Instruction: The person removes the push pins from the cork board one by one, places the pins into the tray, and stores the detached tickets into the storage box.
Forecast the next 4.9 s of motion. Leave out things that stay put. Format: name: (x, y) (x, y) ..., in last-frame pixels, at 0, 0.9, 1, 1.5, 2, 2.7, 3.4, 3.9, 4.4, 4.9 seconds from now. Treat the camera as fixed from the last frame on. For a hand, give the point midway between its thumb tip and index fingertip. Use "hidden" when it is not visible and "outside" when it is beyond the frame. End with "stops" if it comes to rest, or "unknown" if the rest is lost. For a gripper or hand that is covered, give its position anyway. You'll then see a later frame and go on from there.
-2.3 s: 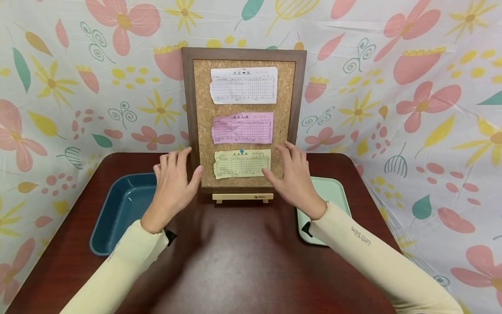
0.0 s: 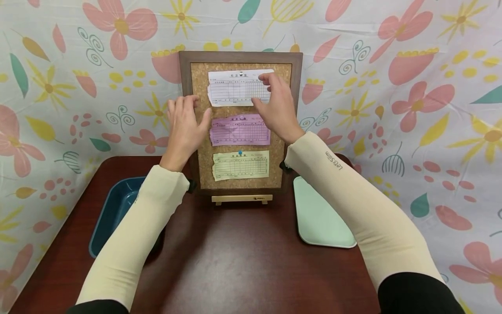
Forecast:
white paper ticket: (240, 88) (240, 88) (240, 88) (240, 88) (240, 88) (234, 88) stops
left hand: (212, 104) (215, 95) (215, 94) (217, 94) (218, 93) (220, 90) stops
right hand: (263, 88) (253, 79) (251, 78) (247, 76) stops

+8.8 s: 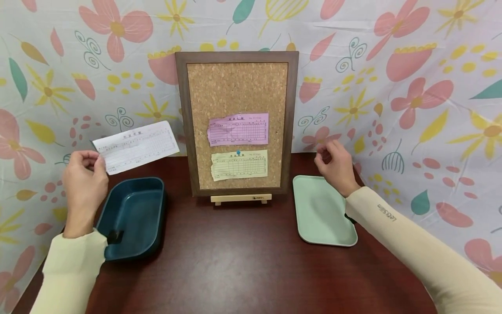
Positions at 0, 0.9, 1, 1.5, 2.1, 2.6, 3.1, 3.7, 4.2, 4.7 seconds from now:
white paper ticket: (137, 147) (125, 200) (124, 203) (138, 210) (145, 207) (146, 209) (147, 202) stops
left hand: (106, 156) (90, 214) (94, 217) (117, 227) (133, 234) (135, 235) (135, 228) (147, 215) (160, 201) (173, 186)
right hand: (328, 154) (328, 178) (328, 183) (325, 199) (324, 203) (324, 203) (323, 197) (318, 181) (310, 171) (301, 157)

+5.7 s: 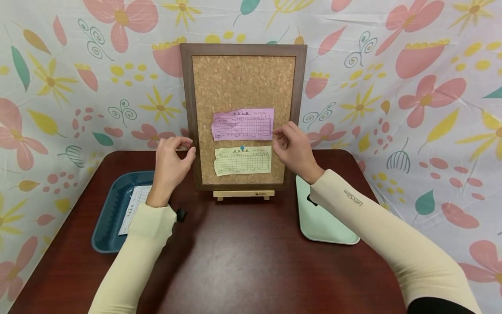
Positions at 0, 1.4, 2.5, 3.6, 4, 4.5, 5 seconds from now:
pink paper ticket: (242, 125) (242, 125) (237, 126) (235, 124) (231, 124) (220, 127) (205, 129)
left hand: (201, 146) (224, 127) (224, 123) (217, 121) (212, 122) (198, 125) (182, 130)
right hand: (283, 137) (253, 115) (250, 114) (252, 122) (259, 121) (277, 124) (294, 127)

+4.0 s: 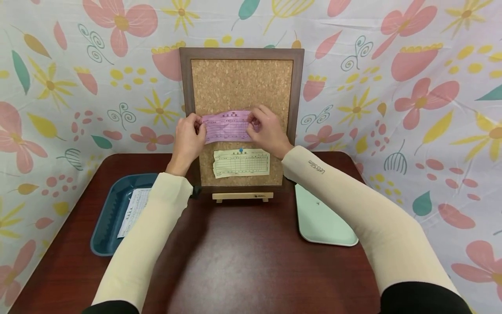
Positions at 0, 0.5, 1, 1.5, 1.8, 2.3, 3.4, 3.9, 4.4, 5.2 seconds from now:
pink paper ticket: (230, 126) (219, 129) (206, 131) (194, 137) (184, 142) (163, 159) (136, 207) (145, 212) stops
left hand: (211, 124) (197, 128) (181, 132) (165, 140) (156, 147) (131, 168) (116, 219) (123, 220) (139, 204) (175, 185)
right hand: (258, 123) (275, 126) (292, 129) (307, 133) (312, 140) (318, 154) (317, 191) (317, 201) (317, 191) (307, 175)

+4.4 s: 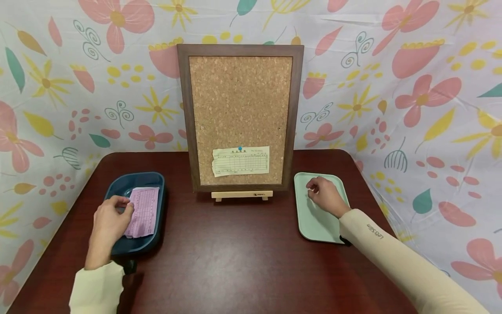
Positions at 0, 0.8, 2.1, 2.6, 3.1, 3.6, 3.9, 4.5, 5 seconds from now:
yellow paper ticket: (241, 161) (241, 161) (241, 161) (235, 162) (234, 162) (233, 162) (232, 162) (232, 160) (223, 159)
left hand: (137, 203) (174, 184) (219, 161) (223, 158) (224, 158) (224, 158) (223, 158) (217, 156) (204, 156)
right hand: (317, 190) (307, 173) (259, 152) (248, 150) (247, 149) (247, 149) (246, 150) (254, 152) (269, 151)

